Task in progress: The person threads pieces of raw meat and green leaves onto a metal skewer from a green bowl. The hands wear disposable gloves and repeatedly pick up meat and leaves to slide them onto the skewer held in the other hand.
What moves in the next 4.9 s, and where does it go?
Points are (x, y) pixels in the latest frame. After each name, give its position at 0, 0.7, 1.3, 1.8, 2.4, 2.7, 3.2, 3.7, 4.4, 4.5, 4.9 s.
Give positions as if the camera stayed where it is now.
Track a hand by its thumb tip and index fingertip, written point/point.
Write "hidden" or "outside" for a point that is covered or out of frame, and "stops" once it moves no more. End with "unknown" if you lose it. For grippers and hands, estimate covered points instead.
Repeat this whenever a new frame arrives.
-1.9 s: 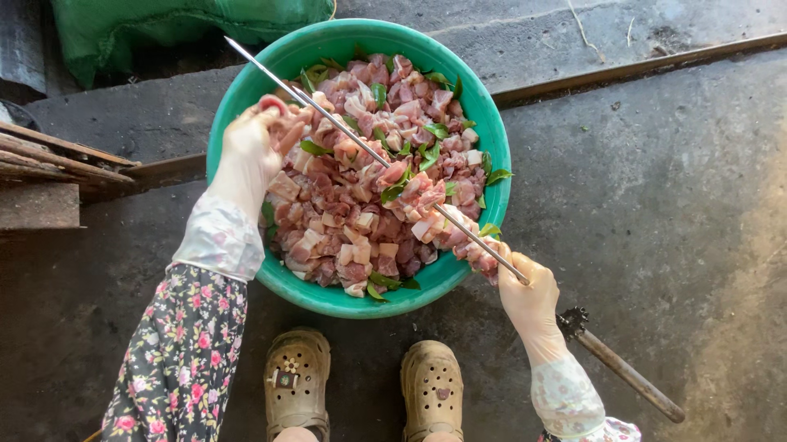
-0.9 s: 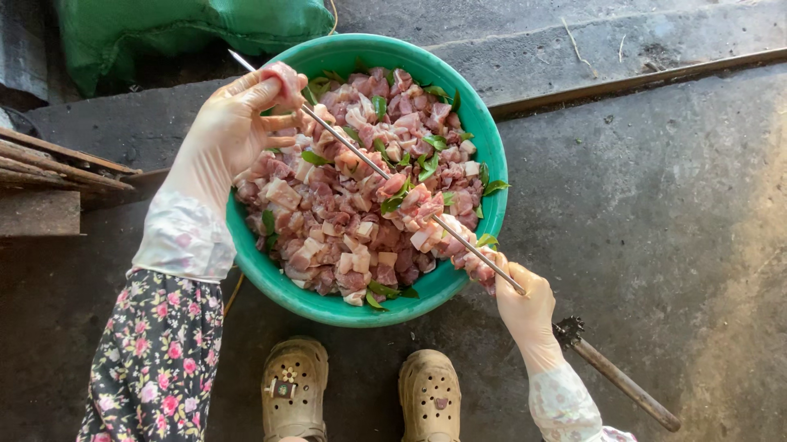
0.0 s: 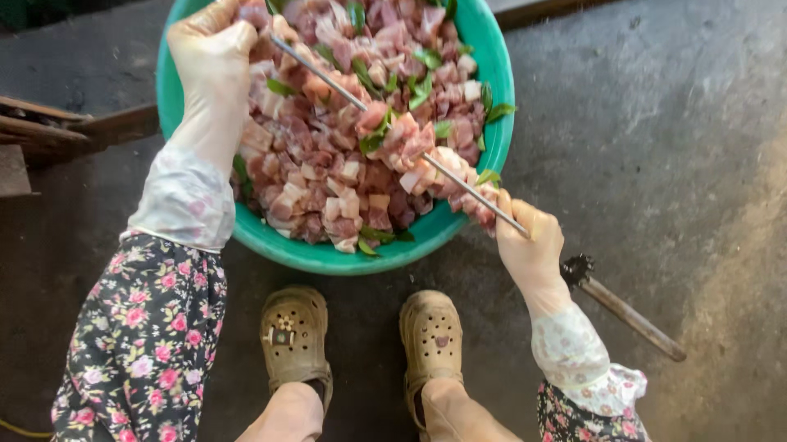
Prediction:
two-pronged metal skewer: (445, 172) (447, 171) (451, 172) (446, 164) (453, 163) (452, 165) (450, 157) (448, 164) (457, 163) (453, 165) (463, 160)
dark pink meat chunk: (255, 17) (373, 109) (375, 111) (381, 113) (386, 110) (385, 112) hidden hidden hidden hidden hidden
meat chunk with green leaf: hidden hidden hidden (371, 209) outside outside (394, 101) (384, 116) (392, 112) (388, 113) hidden
fatty meat chunk: hidden hidden hidden hidden hidden hidden hidden hidden outside outside (404, 94)
left hand: (251, 28)/outside (379, 234)/(381, 233) (390, 209)/(391, 203) (380, 211)/(380, 204) (248, 6)/outside (256, 9)/outside (370, 84)/(393, 69) (294, 197)/(297, 187) (266, 2)/outside outside (380, 108)/(398, 86)

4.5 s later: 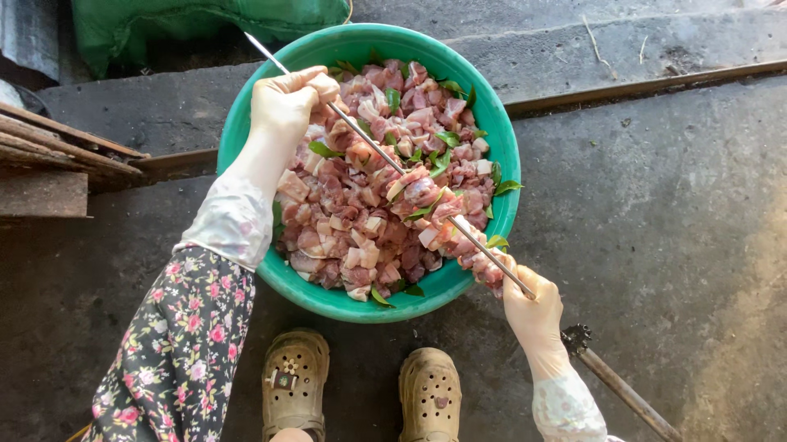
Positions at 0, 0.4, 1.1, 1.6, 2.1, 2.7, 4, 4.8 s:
fatty meat chunk: (325, 87) (427, 170) (412, 167) (405, 168) (399, 171) (400, 172) hidden hidden
pale pink meat chunk: hidden hidden (292, 190) (302, 111) (314, 84) (314, 90) (409, 153) (399, 155)
small meat chunk: hidden hidden hidden hidden hidden hidden (321, 177) (323, 95)
left hand: (322, 86)/(329, 71) (406, 180)/(423, 164) (291, 197)/(291, 185) (288, 102)/(295, 99) (309, 90)/(315, 70) (296, 73)/(313, 90) (327, 185)/(329, 170) (326, 99)/(339, 85)

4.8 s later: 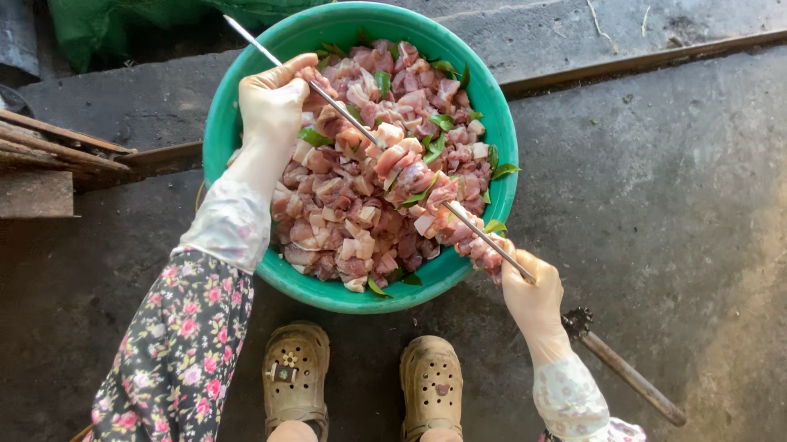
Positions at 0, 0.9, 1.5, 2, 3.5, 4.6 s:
two-pronged metal skewer: (456, 215) (459, 194) (458, 199) (459, 208) (460, 208) (454, 218)
small meat chunk: (307, 76) (398, 136) (394, 138) (388, 141) hidden hidden
green leaf: (272, 213) (272, 213) (290, 220) (283, 166) hidden hidden
pink meat chunk: hidden hidden hidden hidden (295, 147) (302, 77)
left hand: (310, 80)/(323, 64) (257, 190)/(253, 184) (286, 214)/(280, 204) (276, 163)/(275, 141) (312, 168)/(309, 165) (293, 78)/(304, 63)
right hand: (505, 248)/(496, 268) (521, 252)/(512, 264) (517, 255)/(507, 268) (512, 254)/(506, 264) (509, 249)/(505, 268) (505, 248)/(498, 268)

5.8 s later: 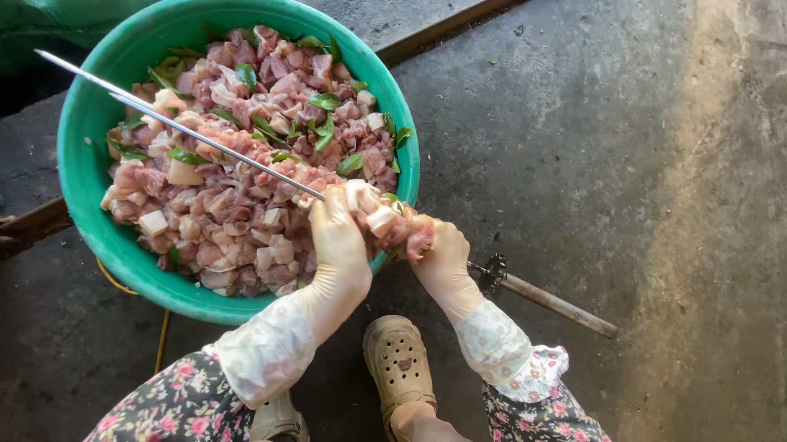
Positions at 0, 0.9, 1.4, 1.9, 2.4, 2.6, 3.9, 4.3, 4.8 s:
reddish meat chunk: hidden hidden hidden (251, 244) (109, 113) (96, 91) (250, 147) stops
pale pink meat chunk: hidden hidden hidden hidden hidden hidden (119, 149) (105, 104) (125, 121)
left hand: (334, 183)/(345, 196) (325, 248)/(317, 225) (243, 242)/(245, 233) (265, 268)/(267, 259) (125, 130)/(127, 113) (113, 108)/(114, 88) (116, 149)/(113, 137) (111, 109)/(107, 90) (115, 119)/(116, 106)
right hand: (409, 241)/(408, 233) (419, 241)/(426, 223) (423, 252)/(430, 234) (417, 256)/(427, 243) (422, 247)/(431, 235) (423, 247)/(434, 236) (422, 250)/(431, 238) stops

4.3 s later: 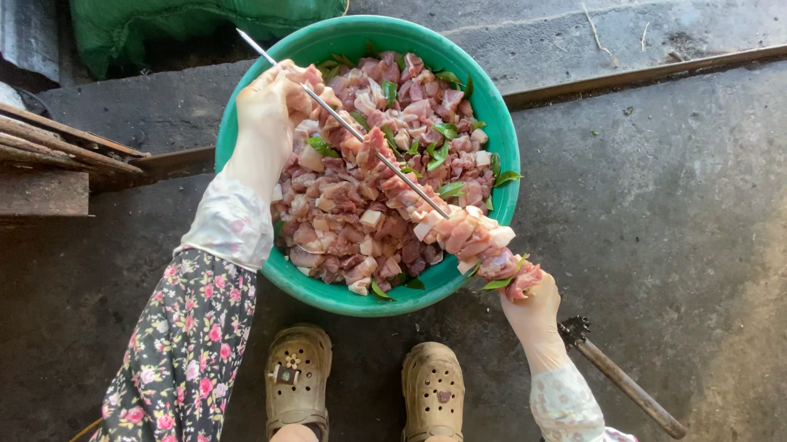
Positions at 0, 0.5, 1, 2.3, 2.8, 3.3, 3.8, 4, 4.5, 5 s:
pale pink meat chunk: (299, 81) (306, 98) (298, 85) (400, 159) (429, 202) (436, 196) (432, 196) (430, 196) (432, 195) (434, 202)
green leaf: hidden hidden hidden hidden hidden (365, 230) (375, 230) (379, 230) (389, 231) (377, 223)
left hand: (301, 85)/(304, 70) (300, 94)/(304, 84) (288, 71)/(298, 63) (390, 142)/(409, 152) (376, 205)/(378, 185) (365, 238)/(366, 226) (423, 249)/(420, 249) (416, 269)/(415, 267) (394, 250)/(387, 246) (374, 227)/(380, 216)

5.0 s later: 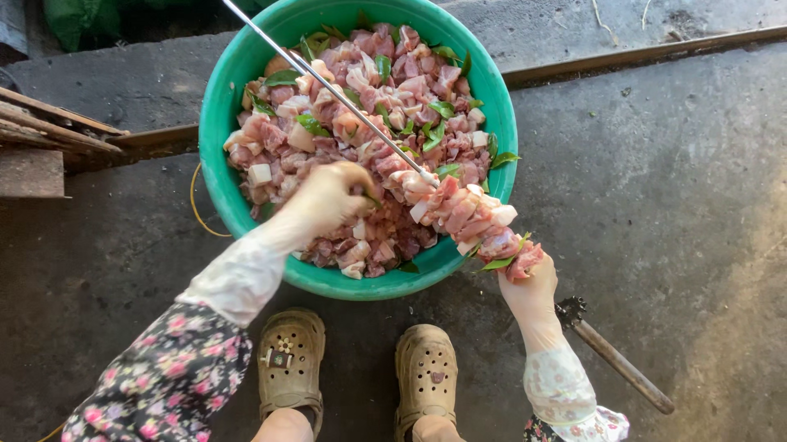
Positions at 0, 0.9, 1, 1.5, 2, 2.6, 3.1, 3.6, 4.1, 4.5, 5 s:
green leaf: (368, 199) (315, 162) (294, 122) (281, 35) (284, 23) (311, 44) (310, 90) (276, 56) (296, 39) (301, 40) (314, 62)
pink meat chunk: hidden (294, 161) (268, 121) (279, 65) (278, 58) (290, 70) (287, 80) (281, 71) (279, 58) (285, 62) (298, 59)
left hand: (365, 203)/(371, 192) (297, 170)/(296, 158) (278, 119)/(273, 107) (272, 50)/(281, 37) (267, 34)/(268, 17) (283, 42)/(299, 46) (289, 76)/(304, 75) (281, 62)/(287, 52) (276, 42)/(281, 31) (283, 52)/(287, 36) (291, 66)/(300, 45)

